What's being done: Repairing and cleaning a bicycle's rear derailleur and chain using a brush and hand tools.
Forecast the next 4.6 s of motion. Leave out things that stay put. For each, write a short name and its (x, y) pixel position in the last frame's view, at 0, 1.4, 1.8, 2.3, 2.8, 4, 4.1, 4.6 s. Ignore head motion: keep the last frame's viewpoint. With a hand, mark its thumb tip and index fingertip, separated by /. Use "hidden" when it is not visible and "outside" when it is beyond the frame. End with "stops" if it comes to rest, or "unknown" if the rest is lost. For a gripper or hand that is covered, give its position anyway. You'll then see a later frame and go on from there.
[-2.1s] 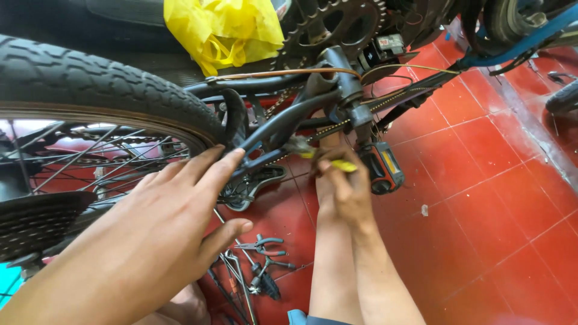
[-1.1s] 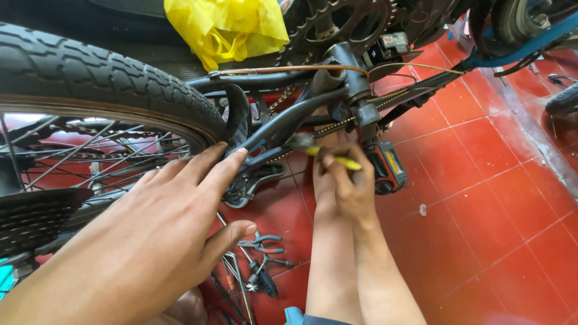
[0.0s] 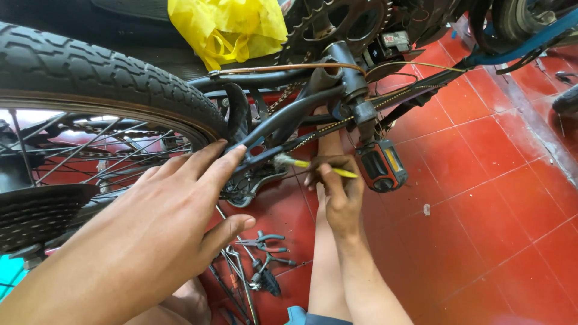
yellow-handled paintbrush: (312, 166) (269, 174) (282, 156) (337, 157) (353, 148) (341, 143) (352, 143) (415, 149)
left hand: (250, 226)/(240, 147) (242, 227)/(233, 148) (241, 229)/(230, 150) (240, 234)/(231, 151) (244, 228)/(234, 149) (309, 106)/(307, 91) (309, 97)/(317, 72) (310, 99)/(316, 59)
right hand: (325, 167)/(322, 168) (249, 194)/(252, 188) (264, 179)/(264, 177) (377, 179)/(350, 166) (377, 164)/(361, 143) (342, 147)/(338, 132) (353, 150)/(349, 133) (452, 161)/(434, 152)

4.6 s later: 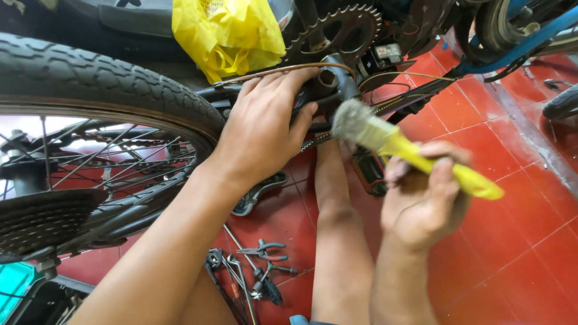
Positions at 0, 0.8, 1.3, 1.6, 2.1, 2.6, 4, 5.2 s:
yellow-handled paintbrush: (411, 153) (357, 111) (357, 165) (358, 150) (338, 154) (326, 155) (288, 198) (342, 157)
left hand: (312, 109)/(317, 72) (307, 79)/(294, 65) (141, 133)/(82, 117) unknown
right hand: (445, 163)/(428, 155) (347, 103)/(344, 101) (367, 170)/(359, 167) (378, 160)/(358, 147) (354, 156)/(341, 149) (338, 157)/(331, 150) (276, 179)/(266, 159) (335, 155)/(332, 143)

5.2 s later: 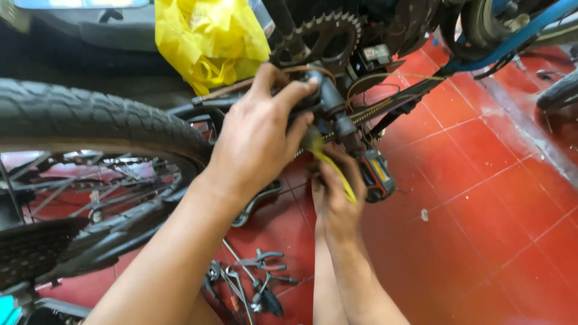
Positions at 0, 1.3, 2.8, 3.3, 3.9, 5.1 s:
yellow-handled paintbrush: (330, 164) (262, 259) (251, 269) (252, 265) (257, 259) outside
screwdriver with orange grip: (234, 302) (234, 302) (219, 299) (215, 297) outside (281, 305)
left hand: (308, 114)/(314, 77) (216, 285)/(209, 280) (215, 305)/(191, 298) (195, 306)/(146, 282) (213, 308)/(180, 284) (230, 278)/(258, 267)
right hand: (322, 163)/(319, 150) (255, 263)/(260, 261) (251, 272)/(248, 259) (251, 269)/(250, 255) (242, 269)/(243, 261) (305, 319)/(297, 313)

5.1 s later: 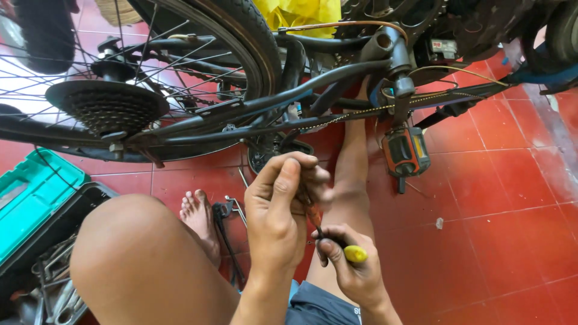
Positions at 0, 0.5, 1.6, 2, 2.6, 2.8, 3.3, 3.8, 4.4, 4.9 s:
yellow-handled paintbrush: (349, 254) (364, 239) (316, 220) (298, 200) (285, 174) (288, 173) (337, 231) (347, 220) (415, 215) (315, 207)
screwdriver with orange grip: (313, 214) (318, 188) (267, 165) (254, 135) (243, 119) (243, 119) (287, 192) (303, 168) (357, 182) (287, 208)
left hand: (290, 164)/(312, 166) (281, 129)/(289, 123) (243, 128)/(258, 128) (241, 128)/(256, 126) (237, 128)/(249, 124) (239, 127)/(248, 121) (251, 130)/(261, 124) (285, 128)/(300, 116) (290, 120)/(282, 104) (301, 110)/(294, 80)
right hand: (324, 241)/(316, 238) (339, 223)/(331, 221) (287, 210)/(275, 210) (265, 179)/(271, 177) (250, 157)/(259, 168) (253, 158)/(260, 169) (300, 224)/(312, 235) (315, 201)/(317, 207) (383, 199)/(387, 197) (305, 210)/(305, 209)

